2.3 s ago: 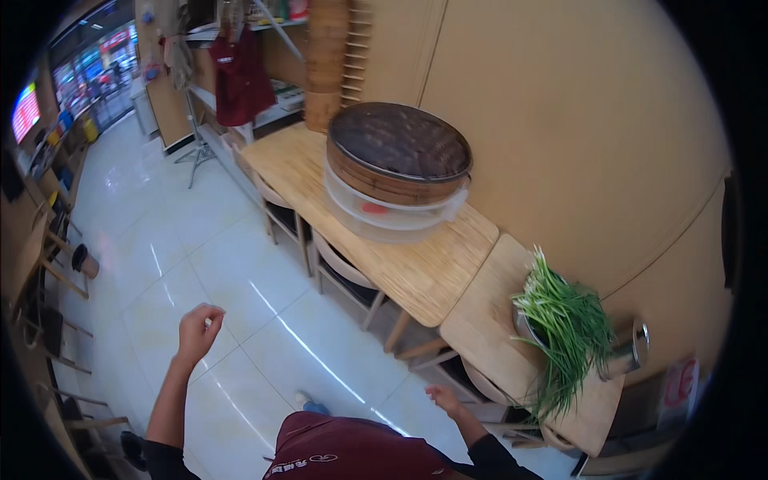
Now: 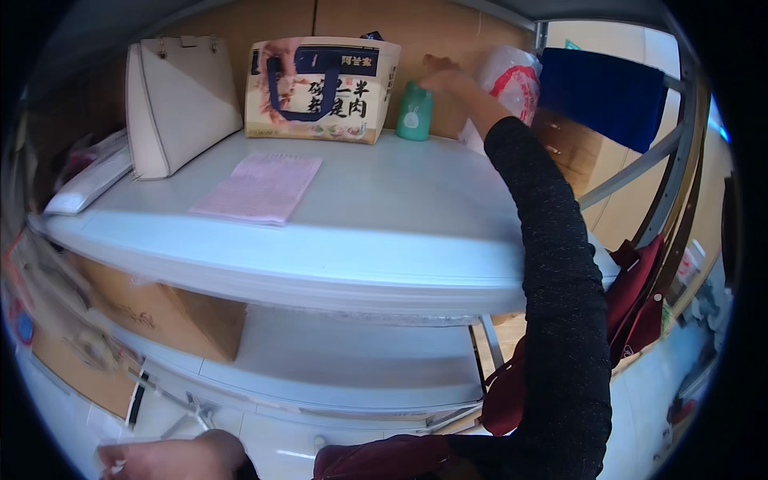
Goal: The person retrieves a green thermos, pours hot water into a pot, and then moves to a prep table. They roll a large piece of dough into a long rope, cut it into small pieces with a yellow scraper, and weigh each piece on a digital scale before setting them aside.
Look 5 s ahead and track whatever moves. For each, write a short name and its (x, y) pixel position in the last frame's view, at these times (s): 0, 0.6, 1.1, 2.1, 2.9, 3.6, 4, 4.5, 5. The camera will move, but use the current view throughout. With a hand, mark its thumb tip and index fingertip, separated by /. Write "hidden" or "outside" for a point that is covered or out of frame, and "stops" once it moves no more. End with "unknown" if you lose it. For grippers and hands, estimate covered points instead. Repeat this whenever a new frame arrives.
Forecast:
green thermos bottle: (414, 116) (442, 107) (637, 438) (669, 399) (692, 365) (704, 334) (707, 331) (707, 321) (709, 316)
green thermos cap: (419, 86) (451, 66) (654, 423) (680, 393) (696, 365) (707, 335) (709, 334) (709, 322) (712, 315)
right hand: (416, 86)/(426, 64) (426, 83)/(460, 79) (630, 449)/(664, 395) (676, 395)/(677, 393) (692, 375)/(695, 366) (704, 340)/(704, 338) (705, 342)/(706, 335) (706, 325)/(705, 326) (708, 322)/(709, 318)

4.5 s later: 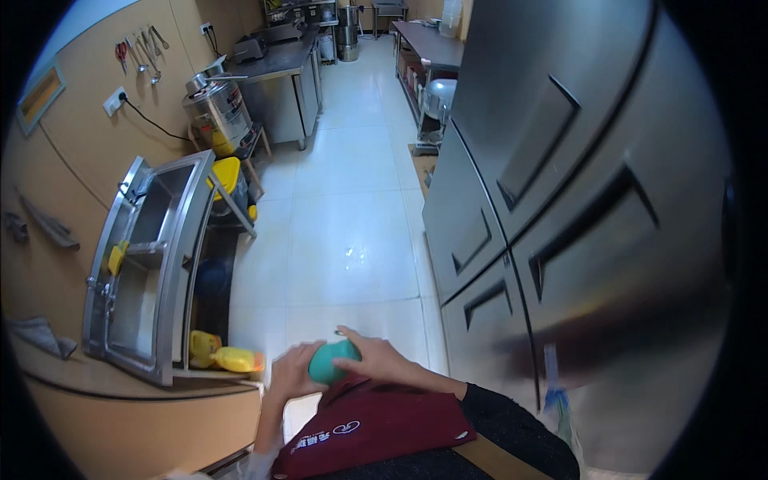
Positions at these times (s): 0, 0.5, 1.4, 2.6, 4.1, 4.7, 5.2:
green thermos bottle: (322, 366) (323, 168) (263, 61) (240, 61) stops
green thermos cap: (342, 356) (339, 171) (312, 80) (283, 64) stops
long-handled steel ladle: (204, 82) (204, 82) (204, 82) (204, 82) (232, 48) (214, 78) (217, 85)
round steel pot lid: (208, 92) (208, 92) (208, 92) (208, 92) (199, 103) (196, 141) (199, 146)
white cloth with pink trim: hidden (206, 90) (206, 90) (206, 90) (192, 99) (188, 140) (191, 145)
left hand: (327, 386)/(326, 342) (323, 189)/(332, 161) (270, 72)/(261, 59) (215, 85)/(208, 86) (197, 103)/(182, 109) (194, 142)/(180, 152) (197, 147)/(184, 158)
right hand: (337, 360)/(338, 325) (346, 178)/(335, 157) (305, 79)/(311, 76) (234, 84)/(230, 81) (251, 62)/(248, 65) (232, 79)/(230, 82) (225, 93)/(227, 93)

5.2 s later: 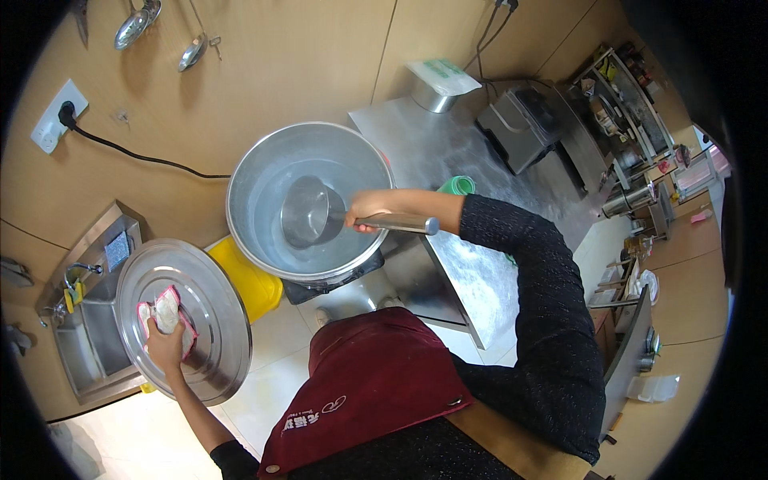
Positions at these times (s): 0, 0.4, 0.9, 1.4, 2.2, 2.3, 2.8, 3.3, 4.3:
long-handled steel ladle: (329, 216) (363, 181) (527, 169) (537, 205) (536, 207) (537, 207) (539, 201) (541, 197) (543, 193)
round steel pot lid: (182, 320) (194, 282) (262, 222) (280, 214) stops
white cloth with pink trim: (167, 316) (176, 273) (246, 207) (267, 197) stops
left hand: (177, 323)/(152, 317) (188, 284)/(159, 270) (257, 221)/(232, 195) (279, 210)/(253, 182) stops
right hand: (344, 224)/(349, 228) (409, 218)/(405, 223) (552, 236)/(550, 240) (557, 262)/(550, 257) (559, 263)/(550, 255) (559, 261)/(552, 255) (561, 254)/(554, 248) (563, 253)/(556, 242) (564, 249)/(560, 233)

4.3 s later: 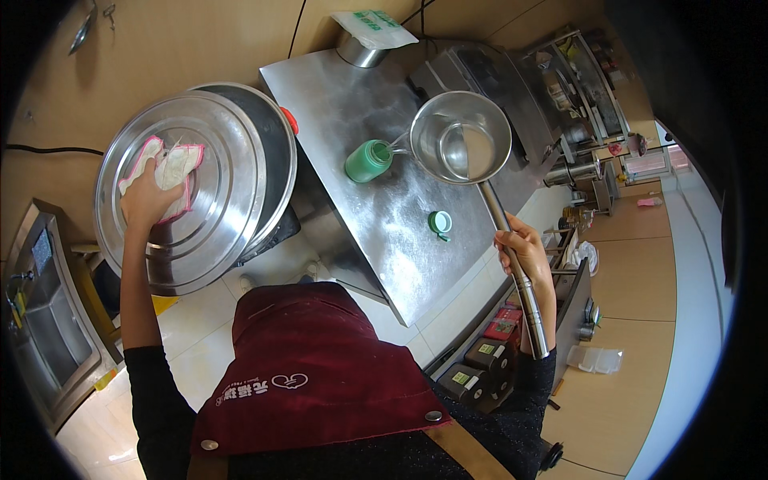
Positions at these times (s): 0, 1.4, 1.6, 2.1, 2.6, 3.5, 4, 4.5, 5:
green thermos bottle: (367, 162) (367, 162) (367, 162) (367, 162) (367, 162) (367, 162) (353, 159) (362, 218) outside
green thermos cap: (439, 223) (439, 223) (439, 223) (439, 223) (439, 223) (443, 222) (425, 223) (419, 239) (422, 252)
long-handled steel ladle: (476, 169) (312, 105) (295, 105) (355, 92) (213, 136) (203, 147) stops
round steel pot lid: (180, 193) (158, 220) (160, 217) (208, 169) stops
white cloth with pink trim: (167, 173) (144, 203) (146, 199) (201, 150) (197, 170) stops
left hand: (176, 188)/(153, 162) (155, 222)/(132, 198) (158, 218)/(134, 192) (210, 168)/(190, 140) (117, 174)/(113, 163) (246, 167)/(207, 124) (362, 172)/(342, 138) (372, 244)/(343, 189) outside
right hand: (497, 232)/(494, 212) (350, 192)/(354, 147) (348, 196)/(345, 149) (366, 192)/(385, 149) (268, 198)/(249, 167) (426, 227)/(450, 216) (407, 232)/(424, 214) (408, 242)/(424, 225) (424, 235)/(434, 240)

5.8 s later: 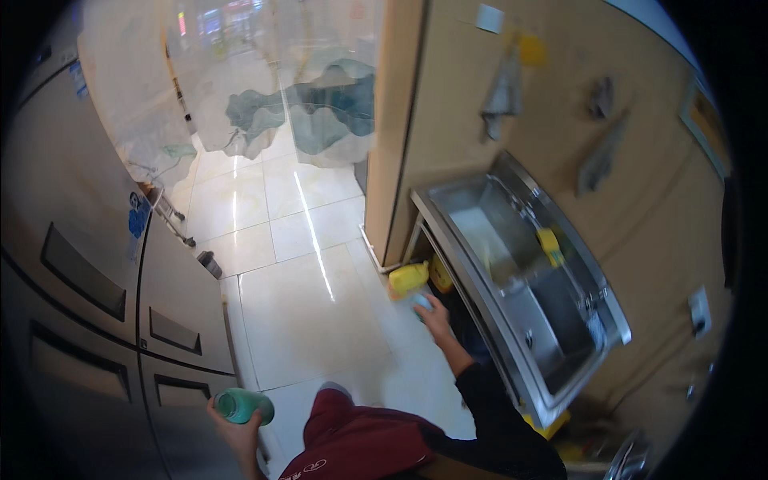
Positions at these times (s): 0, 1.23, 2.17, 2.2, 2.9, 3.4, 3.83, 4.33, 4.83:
green thermos bottle: (245, 407) (219, 140) (221, 87) (221, 86) (225, 66) (236, 50) (257, 28) (283, 8) (300, 7)
green thermos cap: (420, 302) (241, 81) (252, 59) (251, 58) (256, 54) (256, 44) (273, 35) (277, 12) (289, 11)
left hand: (255, 413)/(213, 398) (223, 138)/(210, 136) (225, 86)/(216, 86) (224, 85)/(215, 85) (226, 65)/(220, 64) (237, 50)/(234, 48) (256, 28)/(257, 26) (284, 7)/(287, 4) (300, 6)/(304, 3)
right hand: (414, 308)/(420, 296) (244, 96)/(243, 91) (260, 66)/(260, 69) (258, 65)/(258, 68) (261, 61)/(262, 64) (259, 50)/(263, 53) (277, 42)/(283, 42) (280, 14)/(285, 9) (292, 13)/(298, 9)

